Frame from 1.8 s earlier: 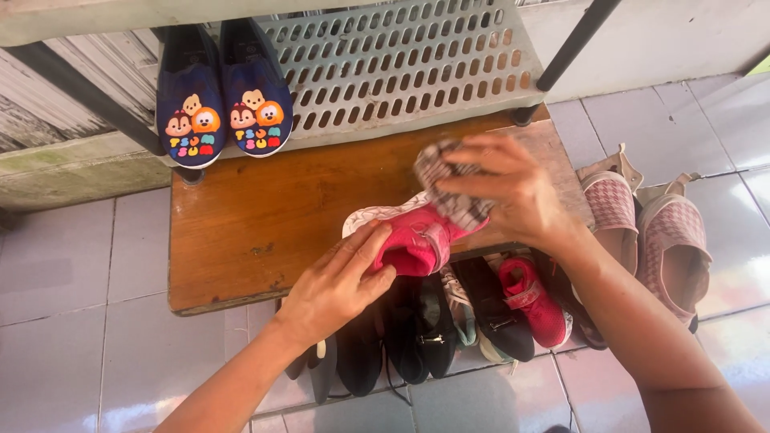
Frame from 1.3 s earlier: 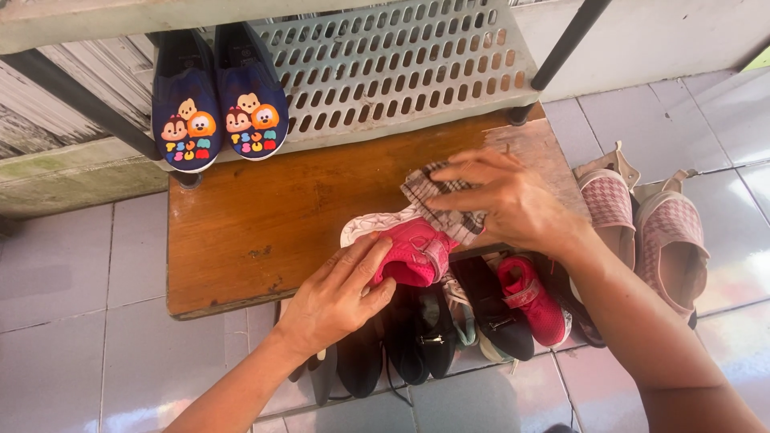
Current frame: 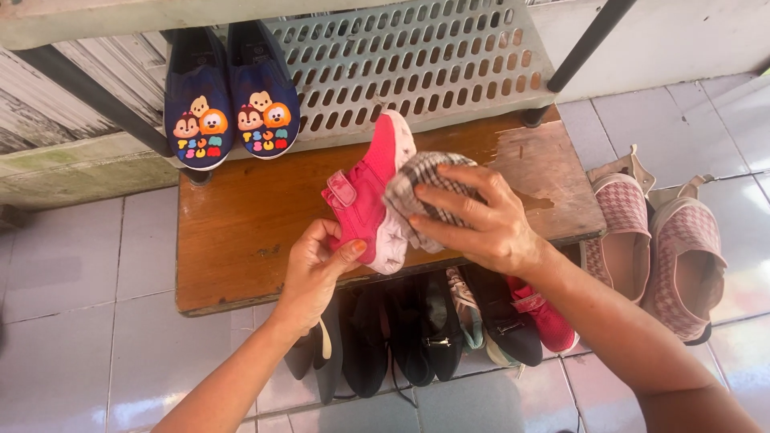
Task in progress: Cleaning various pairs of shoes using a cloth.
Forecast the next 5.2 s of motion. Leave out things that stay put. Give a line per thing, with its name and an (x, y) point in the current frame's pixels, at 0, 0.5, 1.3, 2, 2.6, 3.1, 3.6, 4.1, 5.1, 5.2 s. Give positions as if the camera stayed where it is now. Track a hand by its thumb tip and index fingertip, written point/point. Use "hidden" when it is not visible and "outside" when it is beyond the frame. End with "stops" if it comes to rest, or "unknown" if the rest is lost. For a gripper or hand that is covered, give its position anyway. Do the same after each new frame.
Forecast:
pink child's sneaker: (371, 196) (404, 202) (411, 238) (365, 216) (390, 222) (409, 215) (390, 203) (383, 201) (337, 76) (334, 76)
checked cloth: (423, 196) (476, 214) (484, 181) stops
left hand: (358, 242)/(350, 238) (359, 253)/(341, 239) (367, 270)/(366, 219) (376, 277)/(372, 228) (341, 240)/(347, 201) (361, 251)/(365, 216) (380, 258)/(348, 188) (367, 246)/(355, 197) (346, 139)/(322, 104) (342, 139)/(318, 105)
right hand: (438, 224)/(418, 213) (482, 232)/(456, 183) (460, 213)/(452, 167) (423, 245)/(409, 187) (441, 208)/(432, 168) (455, 233)/(457, 135) (422, 237)/(423, 148) (407, 249)/(409, 166) (361, 142)/(372, 92) (359, 144)/(370, 94)

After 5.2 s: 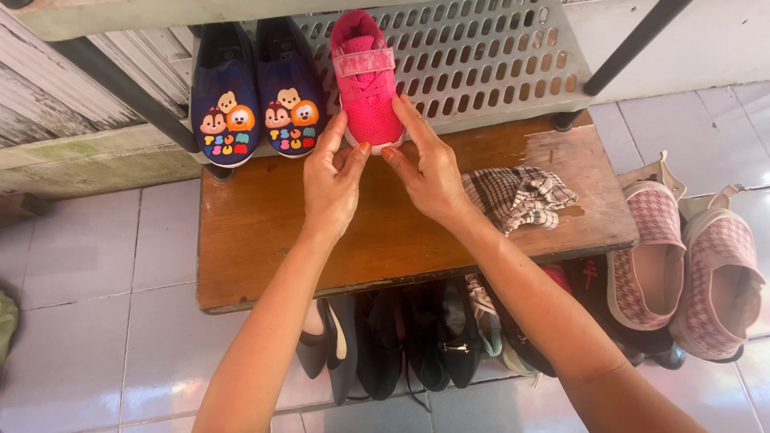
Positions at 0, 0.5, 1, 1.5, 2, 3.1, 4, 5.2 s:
pink child's sneaker: (557, 279) (557, 279) (557, 279) (557, 279) (540, 303) (478, 246) (395, 231) (403, 231)
checked cloth: (520, 198) (520, 198) (520, 198) (520, 198) (520, 198) (520, 198) (433, 222) (470, 172)
left hand: (368, 144)/(345, 108) (343, 169)/(340, 121) (379, 203)/(390, 181) (480, 297)/(495, 288) (481, 306)/(497, 289) (436, 267)/(416, 248) (385, 268)/(378, 235) (382, 244)/(383, 228)
right hand: (387, 150)/(401, 99) (373, 139)/(386, 83) (435, 197)/(413, 164) (524, 275)/(508, 268) (526, 303)/(507, 290) (501, 245)/(471, 219) (477, 212)/(428, 221) (480, 190)/(451, 186)

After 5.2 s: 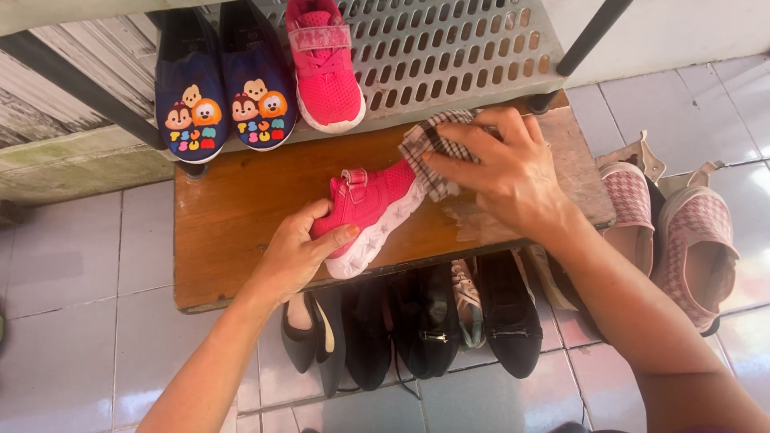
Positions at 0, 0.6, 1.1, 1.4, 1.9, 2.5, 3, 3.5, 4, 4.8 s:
pink child's sneaker: (371, 214) (359, 223) (377, 222) (372, 225) (373, 227) (387, 231) (392, 232) (353, 247) (363, 265) (369, 272)
checked cloth: (439, 152) (413, 195) (440, 160) (429, 181) (426, 182) (424, 198) (424, 201) (416, 238) (408, 226) (411, 198)
left hand: (355, 230)/(357, 214) (360, 237)/(354, 213) (362, 245)/(352, 214) (364, 243)/(354, 212) (366, 246)/(355, 215) (339, 235)/(355, 216) (394, 231)/(374, 171) (332, 270)/(331, 204) (333, 273)/(353, 203) (331, 270)/(357, 194)
right hand: (450, 170)/(420, 167) (429, 197)/(401, 205) (472, 160)/(435, 167) (461, 173)/(427, 186) (467, 171)/(424, 185) (457, 210)/(422, 203) (449, 225)/(420, 208) (422, 256)/(401, 262) (418, 250)/(389, 253) (455, 199)/(408, 201)

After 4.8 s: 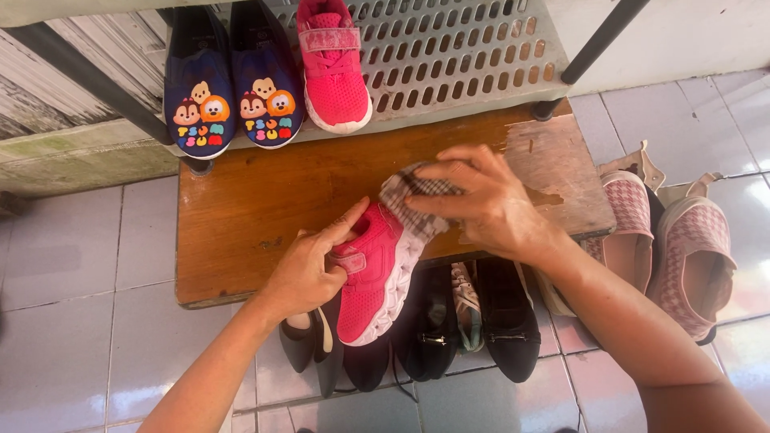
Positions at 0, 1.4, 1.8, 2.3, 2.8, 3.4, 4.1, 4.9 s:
pink child's sneaker: (375, 271) (373, 270) (382, 227) (365, 289) (332, 260) (337, 254) (372, 225) (394, 231)
checked cloth: (417, 200) (424, 204) (468, 171) (386, 243) (411, 183) (415, 191) (421, 198) (451, 177)
left hand: (336, 269)/(364, 194) (370, 258)/(360, 197) (365, 249)/(359, 161) (360, 312)/(359, 217) (300, 292)/(298, 201) (297, 289)/(312, 223) (338, 286)/(364, 263) (355, 279)/(365, 217)
right hand: (460, 201)/(415, 203) (460, 207)/(420, 208) (491, 170)/(465, 173) (408, 275)/(376, 262) (433, 190)/(402, 185) (455, 197)/(410, 188) (443, 203)/(415, 200) (484, 180)/(446, 179)

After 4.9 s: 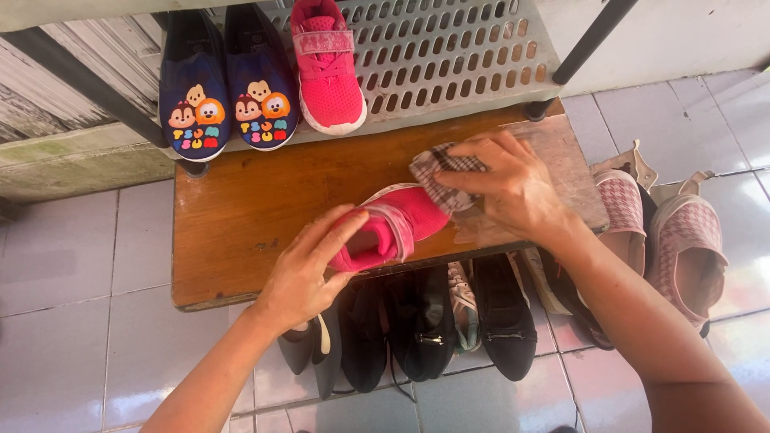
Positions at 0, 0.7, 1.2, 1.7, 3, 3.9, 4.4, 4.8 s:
pink child's sneaker: (391, 229) (392, 249) (396, 253) (395, 239) (384, 215) (381, 218) (376, 214) (378, 211)
checked cloth: (446, 176) (423, 204) (426, 206) (459, 198) (439, 214) (476, 186) (515, 177) (515, 177)
left hand: (353, 277)/(362, 215) (362, 282)/(392, 264) (373, 294)/(397, 279) (359, 283)/(382, 254) (349, 254)/(353, 193) (352, 252)/(347, 194) (337, 250)/(306, 171) (314, 219)/(305, 175)
right hand: (479, 178)/(442, 177) (455, 207)/(417, 209) (457, 235)/(419, 206) (501, 196)/(448, 188) (462, 232)/(436, 218) (493, 209)/(465, 176) (469, 196)/(426, 182) (465, 175)/(438, 191)

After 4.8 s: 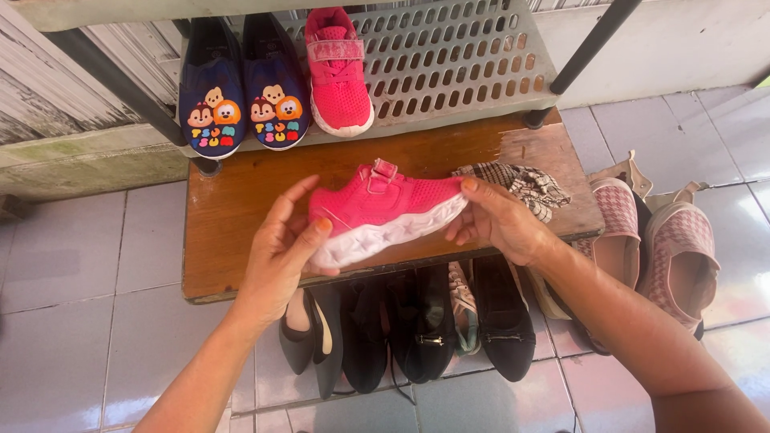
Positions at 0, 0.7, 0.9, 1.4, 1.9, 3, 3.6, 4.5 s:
pink child's sneaker: (385, 216) (404, 200) (402, 199) (409, 208) (423, 206) (447, 210) (417, 185) (433, 181)
checked cloth: (517, 188) (484, 197) (483, 192) (452, 195) (471, 168) (537, 154) (484, 186) (532, 168)
left hand: (324, 222)/(316, 181) (371, 241)/(361, 216) (378, 240)/(366, 211) (404, 253)/(389, 217) (427, 252)/(410, 208) (419, 210)/(436, 178) (398, 195)/(396, 154) (434, 219)/(393, 144)
right hand: (470, 183)/(443, 199) (482, 232)/(473, 164) (512, 205)/(479, 179) (464, 202)/(443, 181) (492, 173)/(473, 153) (523, 168)/(521, 155) (485, 195)/(475, 192) (522, 191)/(514, 176)

